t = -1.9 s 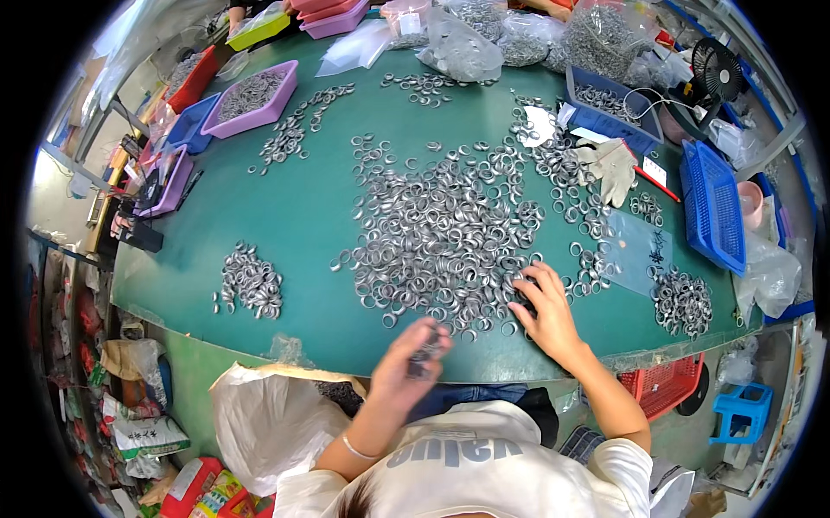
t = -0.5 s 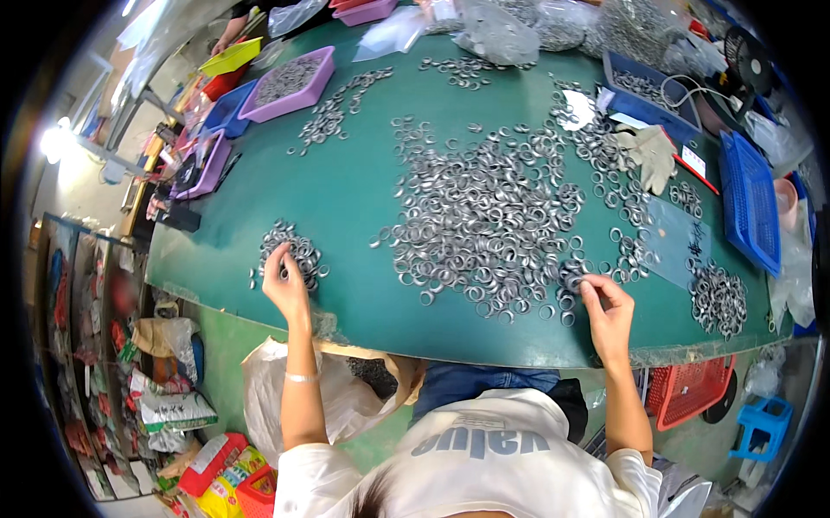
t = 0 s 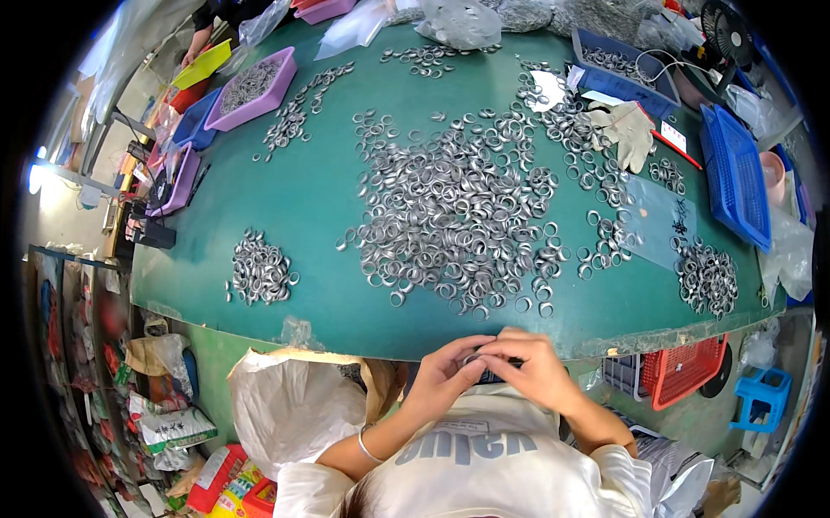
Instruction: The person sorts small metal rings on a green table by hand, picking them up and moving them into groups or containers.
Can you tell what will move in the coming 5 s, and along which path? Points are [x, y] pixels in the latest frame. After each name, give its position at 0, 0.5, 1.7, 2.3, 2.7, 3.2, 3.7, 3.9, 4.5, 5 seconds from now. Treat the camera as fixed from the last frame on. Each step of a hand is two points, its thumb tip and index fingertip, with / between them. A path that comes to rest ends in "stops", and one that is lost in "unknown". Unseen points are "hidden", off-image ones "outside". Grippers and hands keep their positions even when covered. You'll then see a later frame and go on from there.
handful of metal rings: [469, 359] [470, 339] [476, 351] [477, 350] [476, 337] [478, 333] [471, 356] [470, 358] [467, 360] [470, 348]
silver metal ring: hidden hidden hidden hidden [516, 289] [505, 319] hidden hidden hidden hidden
left hand: [481, 362]/[488, 338] [479, 343]/[494, 324] [489, 325]/[506, 320] [485, 321]/[505, 310] [494, 327]/[503, 306] [501, 330]/[505, 312] [480, 327]/[492, 334] [480, 329]/[498, 327] [484, 332]/[499, 322] [480, 322]/[493, 324]
right hand: [490, 353]/[487, 348] [542, 284]/[542, 280] [526, 275]/[531, 271] [523, 291]/[521, 284] [526, 295]/[524, 292] [515, 326]/[513, 318] [520, 299]/[523, 292] [522, 314]/[523, 309] [513, 285]/[518, 278] [510, 302]/[513, 293]

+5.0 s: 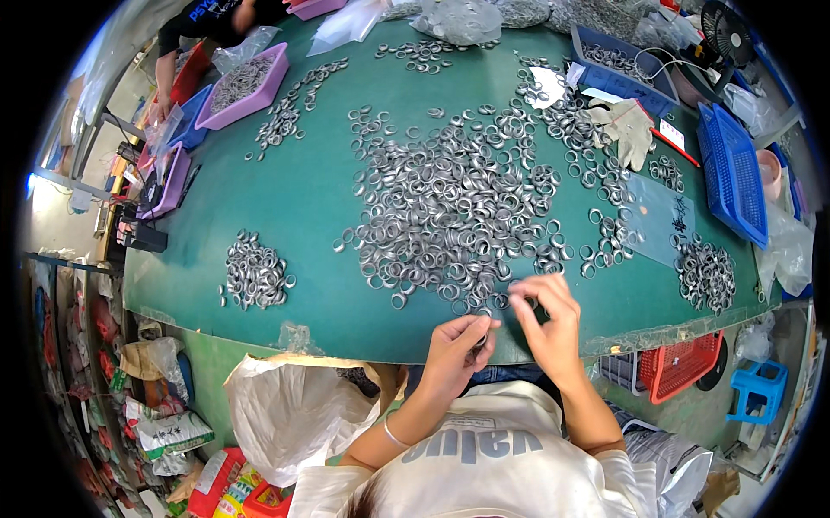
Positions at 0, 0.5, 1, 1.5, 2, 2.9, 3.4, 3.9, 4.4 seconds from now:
handful of metal rings: [473, 350] [471, 333] [466, 353] [467, 338] [474, 338] [454, 347] [458, 343] stops
left hand: [483, 323]/[496, 325] [491, 327]/[495, 307] [477, 322]/[484, 319] [475, 310]/[489, 315] [486, 313]/[499, 303] [441, 316]/[460, 314] [475, 334]/[484, 318] [473, 322]/[483, 316] [475, 328]/[485, 315]
right hand: [513, 302]/[517, 294] [500, 326]/[496, 324] [510, 287]/[514, 277] [515, 303]/[518, 296] [522, 296]/[517, 299] [515, 335]/[523, 319] [498, 339]/[498, 326] [506, 312]/[511, 291] [507, 329]/[496, 322]

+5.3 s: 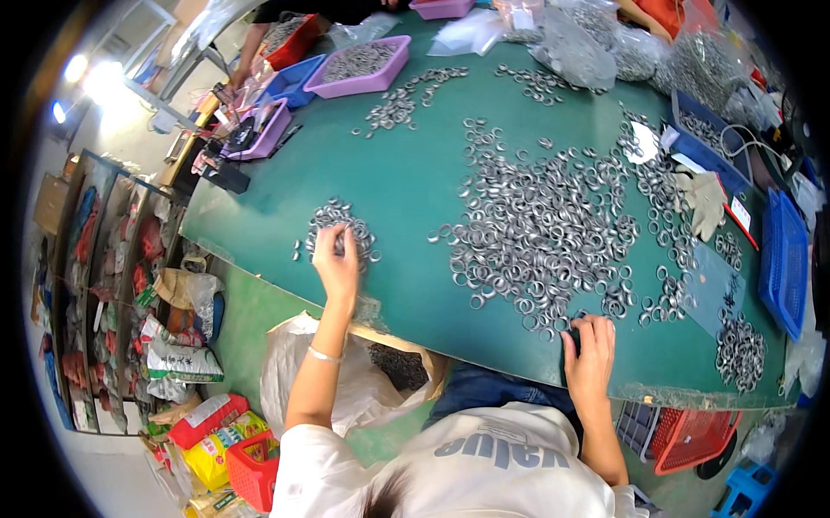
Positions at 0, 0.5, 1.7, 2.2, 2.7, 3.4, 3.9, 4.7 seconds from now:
handful of metal rings: hidden hidden [506, 369] [511, 358] [512, 357] [512, 354] [507, 363] [519, 358]
left hand: [349, 232]/[347, 230] [360, 248]/[354, 226] [520, 351]/[537, 344] [525, 351]/[539, 345] [527, 350]/[538, 334] [525, 345]/[536, 335] [523, 350]/[534, 336] [536, 363]/[545, 338]
right hand: [568, 336]/[576, 325] [587, 333]/[588, 328] [558, 329]/[569, 319] [550, 347]/[551, 342] [540, 352]/[538, 347] [539, 358]/[538, 355] [550, 348]/[556, 345] [546, 356]/[548, 348]

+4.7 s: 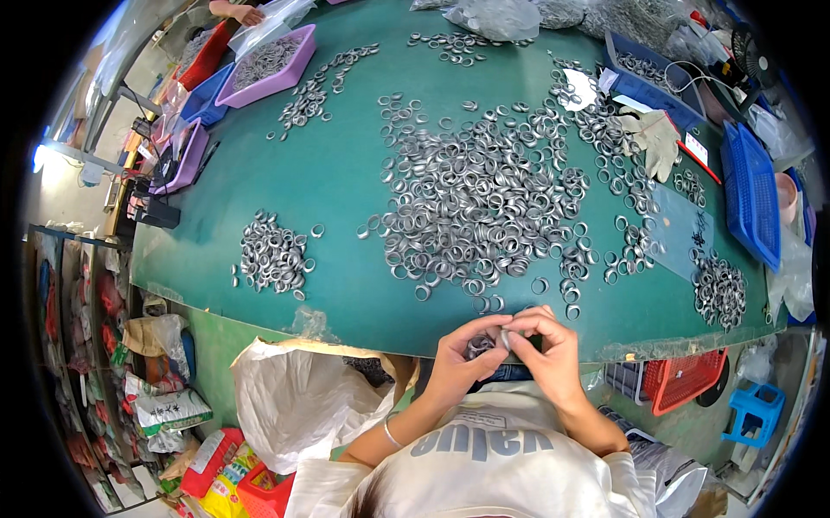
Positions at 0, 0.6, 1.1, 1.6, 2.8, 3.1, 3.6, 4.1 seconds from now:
handful of metal rings: [480, 344] [480, 355] [483, 356] [483, 361] [489, 338] [490, 347] [509, 342] [504, 336]
left hand: [499, 347]/[504, 318] [483, 326]/[484, 342] [483, 320]/[485, 351] [484, 324]/[493, 339] [506, 325]/[517, 321] [502, 326]/[513, 321] [530, 342]/[537, 325] [524, 332]/[530, 323]
right hand: [508, 338]/[509, 329] [543, 296]/[550, 280] [524, 331]/[525, 325] [505, 355]/[506, 345] [527, 336]/[519, 332] [563, 322]/[578, 307] [543, 332]/[544, 330] [571, 305]/[571, 298]

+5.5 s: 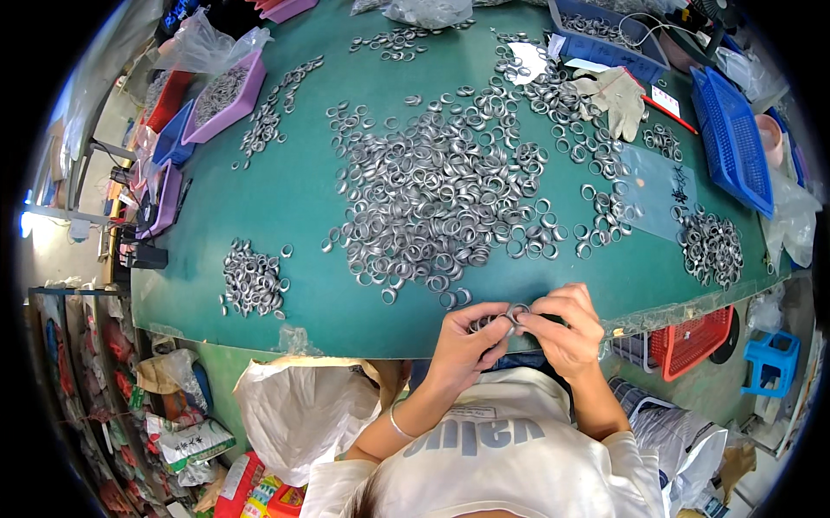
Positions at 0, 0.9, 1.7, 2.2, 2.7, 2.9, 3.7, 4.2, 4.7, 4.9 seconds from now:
handful of metal rings: [482, 325] [484, 328] [492, 328] [479, 334] [453, 389] [454, 389] [451, 380] [340, 322] [246, 275] [243, 275]
silver metal ring: [517, 315] [520, 314] [577, 202] hidden hidden hidden hidden hidden hidden hidden
left hand: [502, 316]/[514, 308] [502, 321]/[519, 314] [501, 311]/[515, 310] [490, 316]/[504, 313] [458, 375]/[474, 366] [458, 376]/[473, 368] [455, 363]/[473, 356] [333, 302]/[343, 291] [249, 258]/[246, 253] [247, 259]/[245, 255]
right hand: [525, 327]/[523, 314] [525, 323]/[528, 310] [589, 203]/[589, 200] [578, 143]/[570, 136] unknown

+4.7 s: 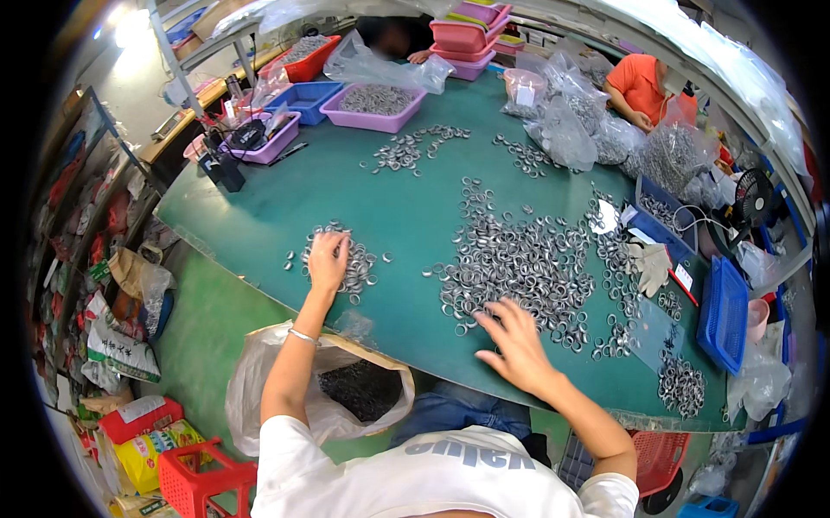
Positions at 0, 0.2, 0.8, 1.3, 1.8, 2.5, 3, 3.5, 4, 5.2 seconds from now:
silver metal ring: hidden hidden hidden [487, 316] [536, 351] [566, 347] [578, 325] hidden hidden hidden
left hand: [345, 241]/[345, 235] [344, 240]/[344, 236] [388, 267]/[392, 256] [477, 318]/[480, 317] [527, 356]/[529, 348] [557, 350]/[561, 339] [542, 341]/[553, 322] [461, 318]/[458, 279] [493, 317]/[491, 287] [538, 372]/[545, 359]
right hand: [487, 351]/[485, 317] [484, 359]/[482, 337] [523, 354]/[523, 340] [519, 358]/[526, 330] [535, 355]/[539, 338] [560, 355]/[568, 339] [581, 333]/[585, 323] [622, 257]/[621, 248] [527, 337]/[530, 313] [555, 373]/[561, 360]

